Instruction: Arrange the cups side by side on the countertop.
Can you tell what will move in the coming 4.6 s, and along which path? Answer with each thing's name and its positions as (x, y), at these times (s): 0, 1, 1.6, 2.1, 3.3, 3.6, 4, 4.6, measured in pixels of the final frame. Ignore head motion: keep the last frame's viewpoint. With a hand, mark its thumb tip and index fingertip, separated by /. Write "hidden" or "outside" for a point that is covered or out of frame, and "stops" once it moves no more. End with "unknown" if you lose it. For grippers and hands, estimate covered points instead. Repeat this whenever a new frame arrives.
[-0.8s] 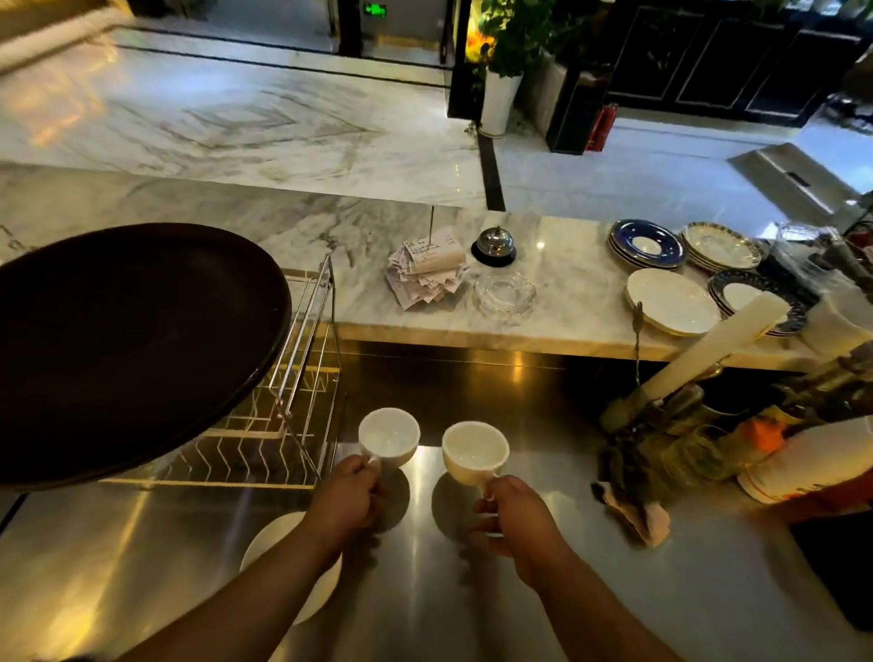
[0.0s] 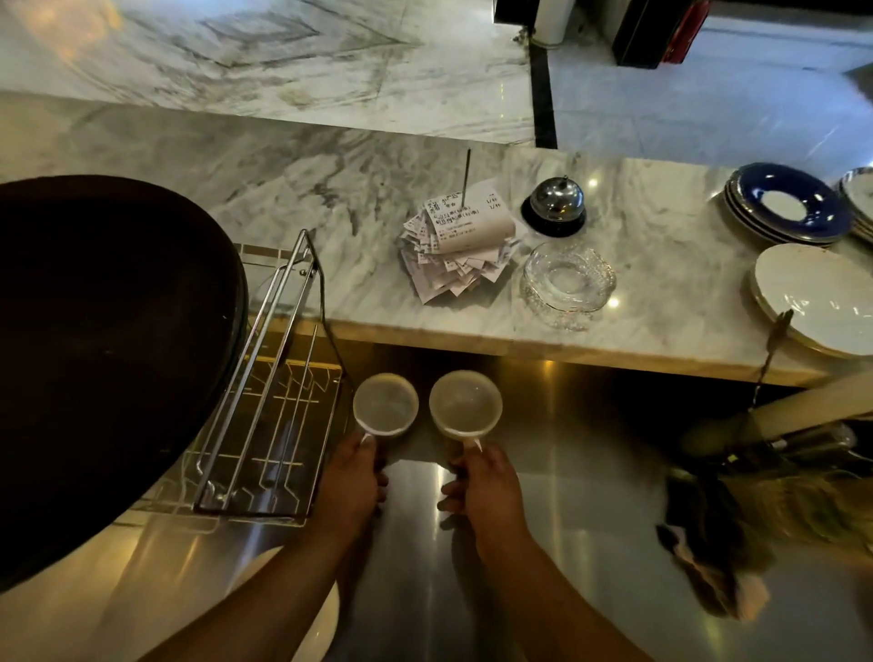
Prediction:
larger white cup: (465, 405) (450, 409) stops
white saucer: (284, 610) (284, 610) (284, 610) (284, 610) (290, 606) (277, 614) (336, 637) outside
left hand: (370, 434)/(386, 437) (373, 432)/(385, 443) (396, 536)/(382, 491) outside/(337, 577) outside outside outside outside
right hand: (469, 444)/(456, 453) (445, 447)/(435, 459) (442, 525)/(474, 487) outside/(523, 595) (301, 644)/(340, 627) outside outside outside

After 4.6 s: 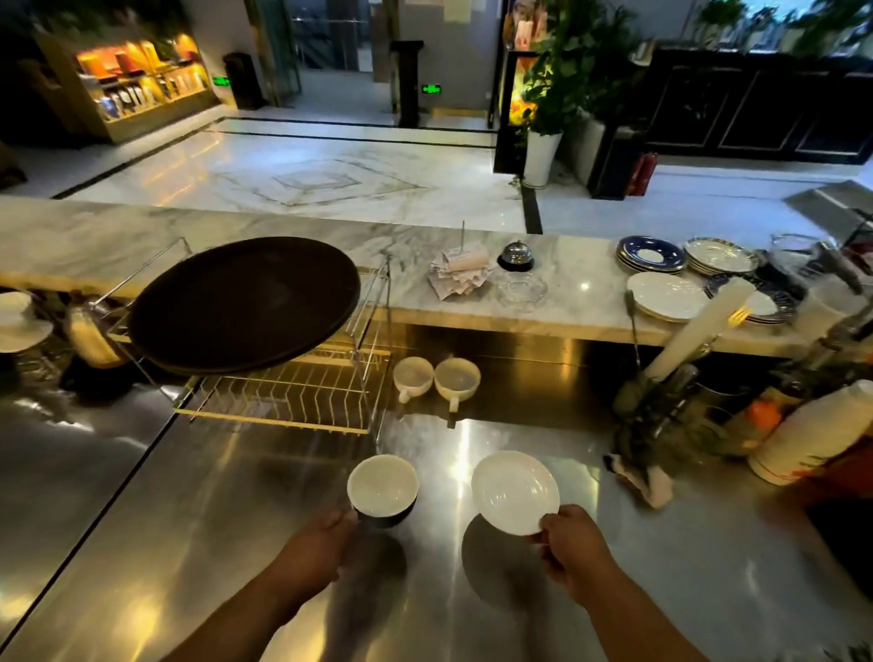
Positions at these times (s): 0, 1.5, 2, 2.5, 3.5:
dark cup with white interior: (383, 490) (514, 372) (509, 369) (508, 373) (503, 377)
white saucer: (516, 493) (571, 411) (557, 403) (549, 403) (548, 404)
left hand: (353, 507)/(365, 528) (495, 396)/(505, 407) (494, 395)/(502, 402) (493, 399)/(501, 406) (497, 405)/(498, 413)
right hand: (553, 531)/(546, 517) (587, 433)/(591, 425) (573, 423)/(572, 417) (565, 422)/(567, 415) (561, 417)/(574, 422)

